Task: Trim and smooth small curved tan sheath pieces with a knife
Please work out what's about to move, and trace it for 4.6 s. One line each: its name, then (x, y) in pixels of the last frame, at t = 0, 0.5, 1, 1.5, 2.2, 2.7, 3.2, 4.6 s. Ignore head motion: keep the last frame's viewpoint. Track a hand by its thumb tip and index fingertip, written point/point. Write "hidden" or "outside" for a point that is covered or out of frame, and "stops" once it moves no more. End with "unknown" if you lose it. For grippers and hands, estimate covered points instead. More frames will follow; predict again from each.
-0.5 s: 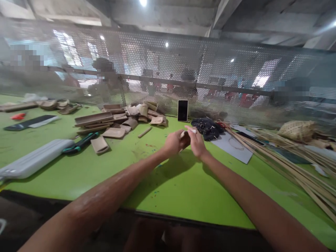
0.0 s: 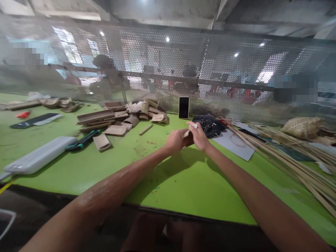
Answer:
small whitish sandpaper piece: (195, 126) (194, 128) (194, 127) (190, 129) (190, 130) (189, 129) (196, 127) (197, 129)
right hand: (189, 124)/(184, 123) (188, 124)/(183, 125) (188, 124)/(180, 124) (185, 126)/(176, 126) (185, 126)/(176, 124) (184, 126)/(177, 125) (189, 125)/(181, 131) (190, 126)/(182, 129)

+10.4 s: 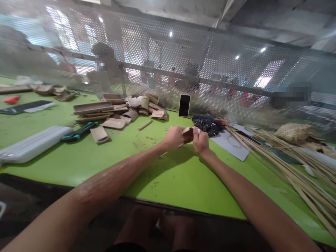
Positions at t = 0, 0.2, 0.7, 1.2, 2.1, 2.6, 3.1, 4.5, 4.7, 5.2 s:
small whitish sandpaper piece: (198, 130) (198, 130) (192, 133) (191, 133) (195, 131) (196, 134) (195, 129) hidden (200, 130) (200, 130)
left hand: (192, 137)/(184, 139) (191, 137)/(184, 139) (188, 133)/(183, 138) (186, 124)/(183, 135) (186, 129)/(186, 133) (182, 124)/(180, 132) (182, 126)/(181, 130) (185, 134)/(185, 135) stops
right hand: (194, 127)/(189, 134) (193, 127)/(189, 136) (188, 130)/(187, 127) (185, 133)/(189, 121) (191, 128)/(188, 123) (198, 126)/(189, 127) (190, 129)/(190, 121) unknown

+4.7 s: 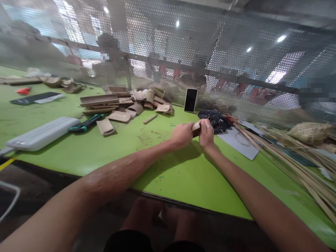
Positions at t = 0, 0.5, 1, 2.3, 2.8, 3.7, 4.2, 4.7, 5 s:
curved tan bamboo piece: (196, 130) (195, 129) (193, 127) (198, 129) (196, 130) (194, 128) (195, 130) (194, 129) (189, 130)
small whitish sandpaper piece: (208, 126) (207, 126) (205, 125) (207, 126) (207, 126) (204, 125) (206, 127) (205, 127) (201, 129)

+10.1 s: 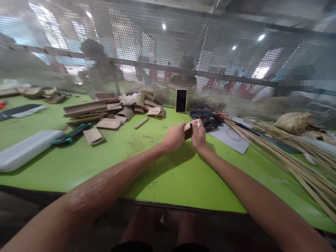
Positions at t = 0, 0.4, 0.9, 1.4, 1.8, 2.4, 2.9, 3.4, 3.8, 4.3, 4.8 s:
curved tan bamboo piece: (188, 131) (185, 130) (185, 128) (178, 129) (175, 136) (174, 135) (177, 138) stops
small whitish sandpaper piece: (198, 125) (195, 128) (193, 128) (198, 126) (192, 129) (190, 132) (185, 131) (177, 133) (181, 134) (176, 138) (183, 131)
left hand: (187, 130)/(186, 132) (184, 127)/(184, 129) (192, 131)/(189, 127) (183, 135)/(177, 123) (179, 128)/(177, 130) (172, 124)/(169, 129) (171, 126)/(170, 130) (176, 128)/(179, 128) stops
right hand: (194, 119)/(192, 126) (190, 122)/(190, 127) (187, 124)/(185, 123) (192, 127)/(192, 126) (186, 126)/(182, 124) (193, 123)/(186, 124) (180, 130)/(177, 129) (176, 135)/(173, 135) (177, 135)/(174, 136) (176, 138)/(172, 139) (179, 134)/(177, 137)

